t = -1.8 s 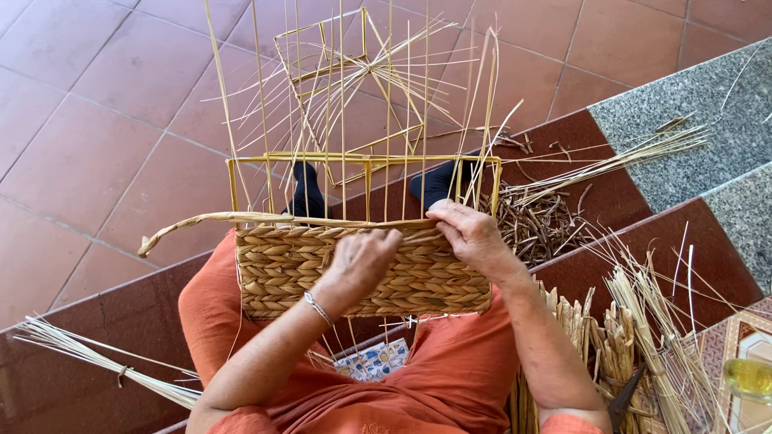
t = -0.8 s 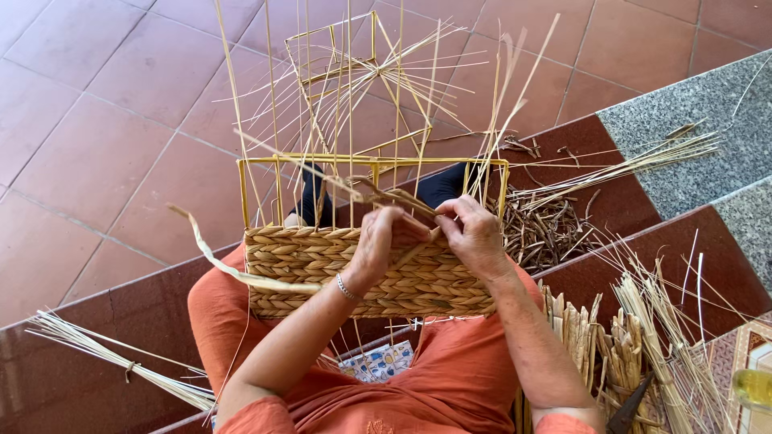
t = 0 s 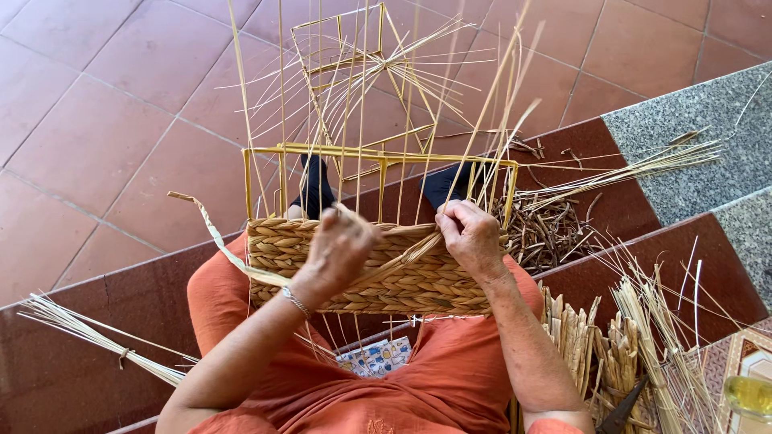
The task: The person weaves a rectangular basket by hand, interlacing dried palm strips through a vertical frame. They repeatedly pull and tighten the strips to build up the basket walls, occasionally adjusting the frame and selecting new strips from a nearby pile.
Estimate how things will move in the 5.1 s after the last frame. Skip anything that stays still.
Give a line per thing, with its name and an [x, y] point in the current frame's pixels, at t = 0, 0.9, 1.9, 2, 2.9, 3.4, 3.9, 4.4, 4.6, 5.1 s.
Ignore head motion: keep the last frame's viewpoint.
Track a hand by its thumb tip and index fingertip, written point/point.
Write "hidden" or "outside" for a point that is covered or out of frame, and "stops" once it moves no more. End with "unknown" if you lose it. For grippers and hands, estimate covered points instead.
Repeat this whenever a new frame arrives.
rectangular woven basket on yellow frame: [378, 258] [378, 257] [382, 258] [383, 258] [380, 256] [385, 255] [391, 259] [395, 257] [397, 257] [402, 254]
left hand: [371, 241]/[370, 239] [383, 243]/[400, 231] [361, 218]/[359, 196] [349, 214]/[351, 213] [372, 221]/[368, 213] [405, 205]/[406, 199] [394, 245]/[401, 214] [376, 238]/[370, 235] [369, 226]/[353, 234] [357, 219]/[350, 209]
right hand: [440, 216]/[443, 217] [430, 224]/[427, 217] [421, 225]/[422, 221] [421, 218]/[425, 218] [408, 233]/[405, 221] [419, 222]/[414, 215] [414, 224]/[411, 220] [415, 213]/[420, 218] [418, 216]/[425, 208] [576, 293]/[578, 293]

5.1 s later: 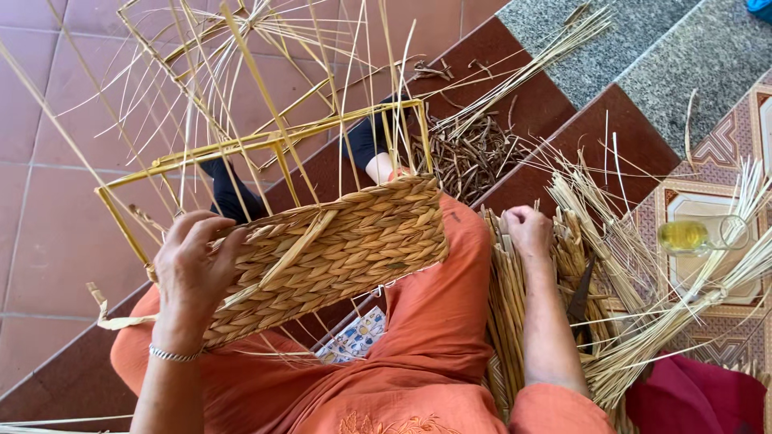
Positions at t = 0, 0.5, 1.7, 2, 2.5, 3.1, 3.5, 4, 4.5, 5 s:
rectangular woven basket on yellow frame: [308, 247] [295, 248] [284, 261] [290, 258] [294, 256] [300, 253] [285, 261] [310, 257] [304, 262] [303, 265]
long dried palm strip: hidden [502, 264] [148, 255] [139, 274] [137, 270] [154, 270] [138, 287] [163, 294] [166, 307] [168, 312]
left hand: [241, 231]/[229, 223] [295, 251]/[293, 244] [256, 223]/[251, 211] [301, 221]/[296, 213] [306, 214]/[291, 214] [266, 275]/[267, 265] [253, 236]/[262, 222] [288, 198]/[288, 182] [257, 220]/[250, 211] [272, 231]/[270, 225]
right hand: [507, 210]/[509, 209] [491, 187]/[488, 181] [306, 230]/[304, 225] [311, 232]/[307, 226] [309, 225]/[308, 220] [297, 206]/[287, 202] [295, 211]/[293, 200] [296, 217]/[300, 215] [300, 218]/[297, 201] [305, 200]/[309, 173]

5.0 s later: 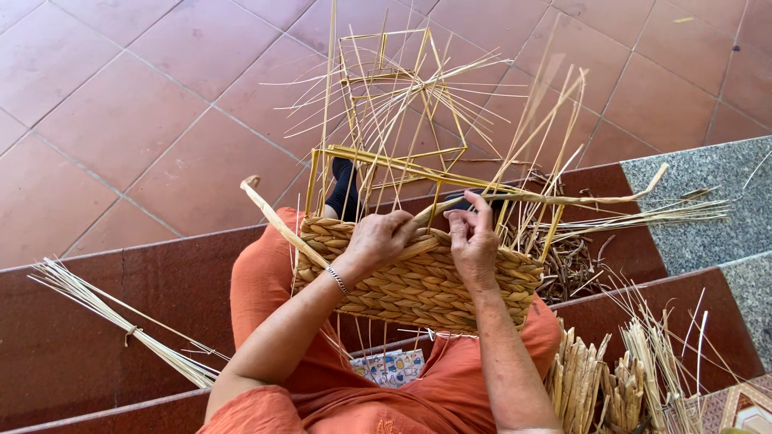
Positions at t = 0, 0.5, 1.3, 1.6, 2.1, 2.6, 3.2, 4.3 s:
rectangular woven basket on yellow frame: [422, 265] [427, 261] [431, 260] [431, 259] [436, 255] [444, 252] [435, 253] [431, 259]
long dried palm strip: [304, 245] [305, 247] [343, 268] [308, 248] [322, 247] [334, 241] [356, 257] [350, 198]
left hand: [418, 226]/[412, 220] [391, 230]/[392, 232] [262, 199]/[285, 205] [399, 270]/[395, 236] [407, 233]/[404, 225] [418, 223]/[406, 225] [378, 239]/[363, 227] [419, 198]/[414, 195]
right hand: [452, 215]/[466, 197] [439, 223]/[443, 215] [440, 221]/[446, 213] [432, 229]/[430, 214] [520, 264]/[518, 258] [551, 290]/[549, 281] [444, 229]/[441, 214] [432, 225]/[427, 215]

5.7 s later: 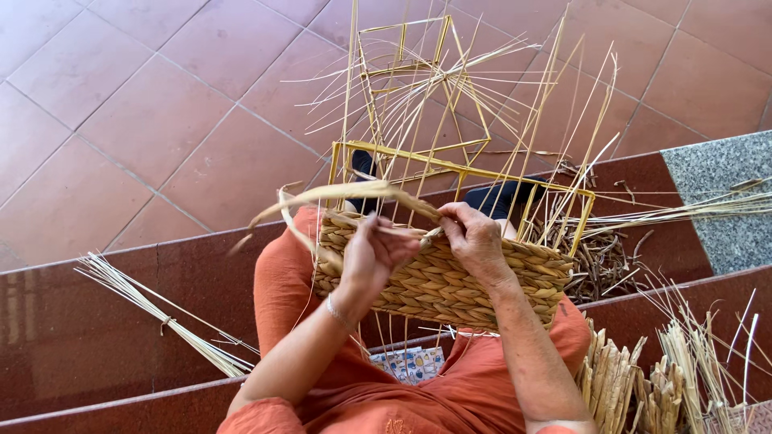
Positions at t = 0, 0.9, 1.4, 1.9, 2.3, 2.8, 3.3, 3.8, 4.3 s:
long dried palm strip: [350, 190] [311, 247] [309, 230] [311, 223] [317, 229] [355, 251] [318, 232] [300, 143] [366, 148]
left hand: [375, 213]/[393, 220] [358, 241]/[352, 237] [379, 258]/[380, 244] [406, 225]/[415, 218] [400, 192]/[412, 198] [375, 220]/[365, 210] [383, 242]/[387, 223] [375, 220]/[386, 206] [399, 185]/[404, 181]
right hand: [443, 218]/[442, 212] [436, 214]/[440, 216] [431, 221]/[423, 210] [430, 221]/[430, 214] [435, 217]/[428, 212] [422, 221]/[423, 221] [420, 212]/[411, 205] [416, 220]/[414, 214] [424, 215]/[418, 209]

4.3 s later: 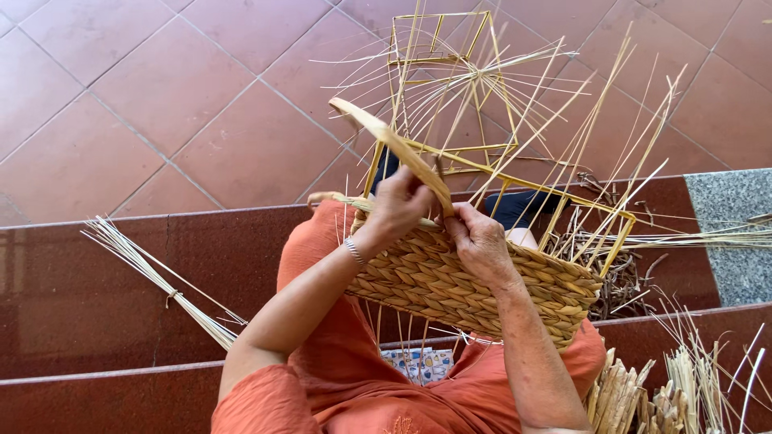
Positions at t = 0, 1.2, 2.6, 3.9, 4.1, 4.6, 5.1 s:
rectangular woven basket on yellow frame: [479, 265] [484, 267] [454, 274] [477, 263] [476, 266] [477, 266] [485, 270]
long dried palm strip: [396, 145] [279, 182] [368, 198] [288, 173] [288, 153] [310, 175] [372, 232]
left hand: [425, 185]/[429, 181] [361, 201]/[340, 180] [405, 194]/[427, 199] [376, 215]/[382, 205] [389, 202]/[397, 191] [411, 172]/[409, 175] [384, 213]/[382, 188]
right hand: [447, 217]/[442, 211] [439, 207]/[464, 188] [438, 206]/[442, 197] [416, 220]/[414, 200] [415, 213]/[417, 202] [427, 211]/[421, 201] [416, 213]/[415, 204]

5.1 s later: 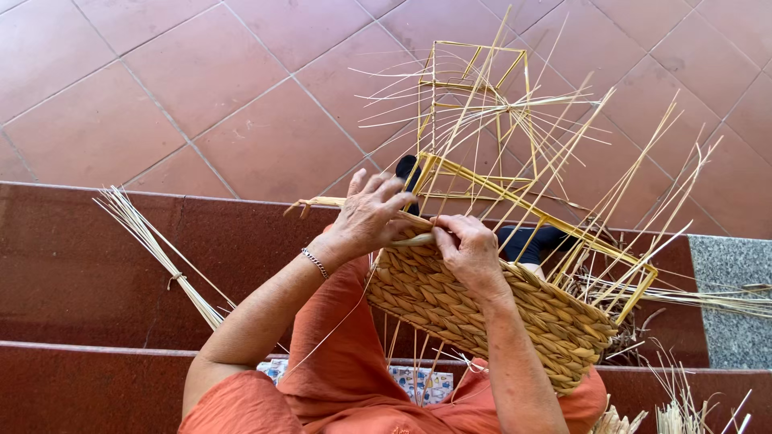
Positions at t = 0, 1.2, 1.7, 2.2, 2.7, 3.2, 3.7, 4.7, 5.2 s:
long dried palm strip: [392, 239] [393, 91] [372, 142] [335, 215] [343, 188] [349, 189] [351, 187] [361, 229] [346, 221]
left hand: [407, 223]/[409, 198] [431, 199]/[421, 202] [411, 207]/[425, 214] [401, 213]/[391, 213] [376, 225]/[371, 219] [428, 179]/[424, 171] [395, 172]/[388, 182] [423, 202]/[436, 185] [368, 165]/[376, 165]
right hand: [436, 228]/[437, 219] [440, 221]/[437, 213] [432, 217]/[432, 206] [439, 209]/[438, 209] [422, 214]/[419, 202] [432, 210]/[435, 206] [436, 207]/[436, 204] [406, 216]/[422, 215] [415, 224]/[410, 206]

